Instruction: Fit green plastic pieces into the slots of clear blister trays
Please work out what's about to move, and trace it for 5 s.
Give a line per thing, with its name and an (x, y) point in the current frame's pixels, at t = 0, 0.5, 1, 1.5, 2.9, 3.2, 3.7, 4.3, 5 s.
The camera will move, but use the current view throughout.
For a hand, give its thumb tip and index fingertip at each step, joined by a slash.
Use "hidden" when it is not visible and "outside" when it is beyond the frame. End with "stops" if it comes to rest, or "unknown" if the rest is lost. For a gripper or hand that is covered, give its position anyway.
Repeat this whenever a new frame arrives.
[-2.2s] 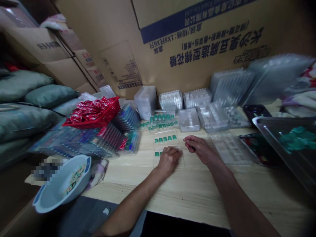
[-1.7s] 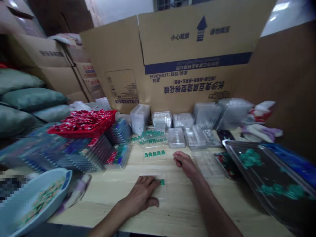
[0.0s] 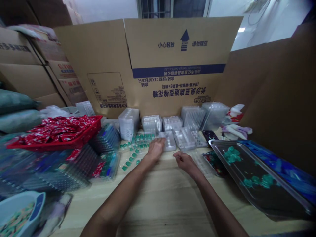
clear blister tray: (167, 140) (158, 144) (170, 176) (167, 198) (167, 199) (156, 183) (160, 191) (133, 204) (134, 208)
left hand: (162, 142)/(165, 139) (147, 139)/(146, 138) (165, 187)/(163, 173) (167, 193)/(167, 183) (167, 194)/(163, 185) (155, 186)/(152, 178) (161, 182)/(163, 180) (136, 193)/(135, 191) (141, 192)/(140, 191)
right hand: (177, 158)/(173, 157) (185, 158)/(183, 154) (171, 173)/(173, 174) (163, 188)/(167, 191) (171, 186)/(174, 189) (178, 182)/(177, 173) (163, 184)/(159, 173) (138, 196)/(134, 182) (141, 199)/(139, 183)

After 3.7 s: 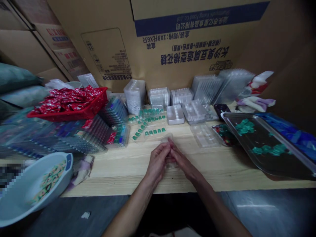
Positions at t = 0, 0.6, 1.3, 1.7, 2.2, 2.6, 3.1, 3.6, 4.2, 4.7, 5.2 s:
clear blister tray: (169, 151) (145, 161) (147, 164) (149, 157) (138, 150) (149, 149) (153, 160) (161, 154) stops
small green plastic piece: hidden hidden hidden hidden hidden hidden (183, 145) (174, 144) (164, 142) (165, 142) (165, 149)
left hand: (169, 146)/(171, 145) (146, 155)/(145, 154) (150, 154)/(149, 154) (154, 153)/(154, 154) (131, 142)/(133, 143) (140, 141)/(141, 144) (161, 173)/(167, 164) (178, 140)/(179, 135) (164, 140)/(164, 137) (166, 145)/(163, 140) (165, 151)/(165, 146)
right hand: (171, 148)/(166, 140) (148, 157)/(143, 147) (151, 159)/(148, 148) (151, 159)/(151, 145) (184, 141)/(187, 133) (170, 150)/(165, 147) (187, 143)/(182, 135) (189, 131)/(180, 128) (182, 149)/(174, 140) (168, 156)/(166, 141) (168, 155)/(164, 150)

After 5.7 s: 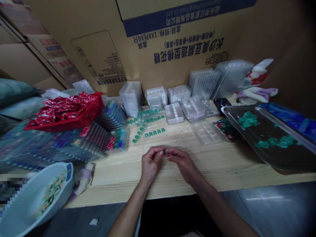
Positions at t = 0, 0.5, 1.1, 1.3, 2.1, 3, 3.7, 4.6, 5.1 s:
clear blister tray: (160, 158) (160, 156) (162, 153) (165, 149) (168, 148) (160, 158) (160, 158) (164, 153) (162, 155)
small green plastic piece: (164, 151) hidden hidden hidden (172, 148) stops
left hand: (163, 152)/(163, 150) (162, 149)/(166, 148) (168, 149)/(172, 148) (175, 147)/(177, 146) (178, 140)/(177, 139) (167, 142)/(166, 138) (165, 144)/(163, 142) (170, 151)/(175, 152) (187, 138)/(187, 137)
right hand: (169, 155)/(166, 152) (177, 174)/(166, 168) (177, 169)/(169, 164) (216, 144)/(206, 135) (243, 114)/(237, 110) (170, 145)/(169, 140) (174, 145)/(172, 145) unknown

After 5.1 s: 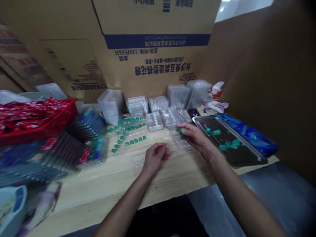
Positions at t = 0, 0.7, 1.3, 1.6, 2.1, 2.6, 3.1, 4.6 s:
small green plastic piece: hidden (148, 147) (147, 148) (144, 147) hidden hidden hidden (145, 158)
small green plastic piece: (180, 130) (152, 150) hidden hidden hidden (157, 157) (152, 161) hidden
left hand: (164, 145)/(164, 145) (148, 149)/(146, 145) (147, 149)/(145, 145) (144, 150)/(143, 145) (143, 161)/(147, 157) (147, 162)/(151, 154) (150, 161)/(152, 158) (139, 156)/(142, 154)
right hand: (181, 131)/(177, 126) (154, 148)/(151, 145) (151, 148)/(149, 145) (150, 154)/(145, 147) (153, 158)/(152, 157) (154, 161)/(151, 153) (149, 164)/(147, 154) (149, 167)/(144, 168)

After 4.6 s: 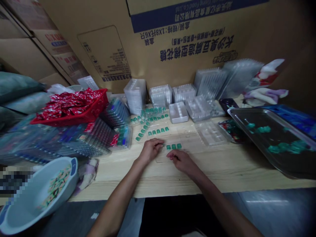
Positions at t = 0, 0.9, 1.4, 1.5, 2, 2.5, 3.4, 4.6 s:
clear blister tray: (169, 152) (168, 154) (161, 153) (161, 156) (161, 156) (161, 156) (168, 154) (177, 148)
small green plastic piece: (179, 146) (177, 146) (169, 147) hidden hidden hidden (179, 147) (180, 142)
small green plastic piece: (174, 147) (172, 147) (164, 149) (164, 149) hidden hidden (174, 148) (175, 143)
small green plastic piece: hidden hidden (177, 154) (177, 154) (168, 147) (167, 147) (159, 151) hidden
left hand: (162, 145)/(165, 144) (163, 152)/(165, 150) (162, 154)/(166, 148) (164, 152)/(167, 145) (168, 148)/(168, 144) (166, 148)/(163, 145) (158, 149)/(161, 150) (172, 147)/(173, 145)
right hand: (173, 157)/(167, 158) (173, 157)/(167, 156) (178, 145)/(172, 145) (183, 141)/(174, 143) (175, 153)/(171, 147) (175, 158)/(167, 144) (174, 163)/(166, 159) (254, 117)/(248, 114)

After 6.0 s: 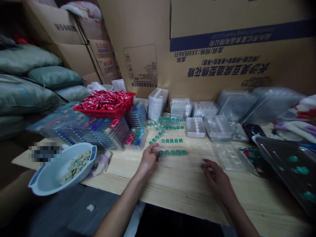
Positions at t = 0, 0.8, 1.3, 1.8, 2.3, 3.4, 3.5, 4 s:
clear blister tray: (172, 155) (152, 139) stops
clear blister tray: (198, 157) (195, 163) (192, 175) (189, 172) (183, 171) (187, 164) (187, 162) (196, 163)
small green plastic piece: (202, 166) (198, 188) (204, 172) (188, 165) hidden (178, 161) (177, 160) hidden
left hand: (160, 149)/(158, 144) (177, 166)/(186, 158) (191, 171)/(193, 166) (187, 164)/(184, 158) (174, 163)/(177, 163) (176, 165)/(178, 161) (176, 163)/(178, 160) (192, 160)/(191, 158)
right hand: (203, 169)/(203, 168) (203, 190)/(200, 190) (207, 172)/(205, 173) (194, 172)/(190, 165) (189, 188)/(179, 180) (222, 179)/(211, 165) (265, 176)/(251, 162) outside

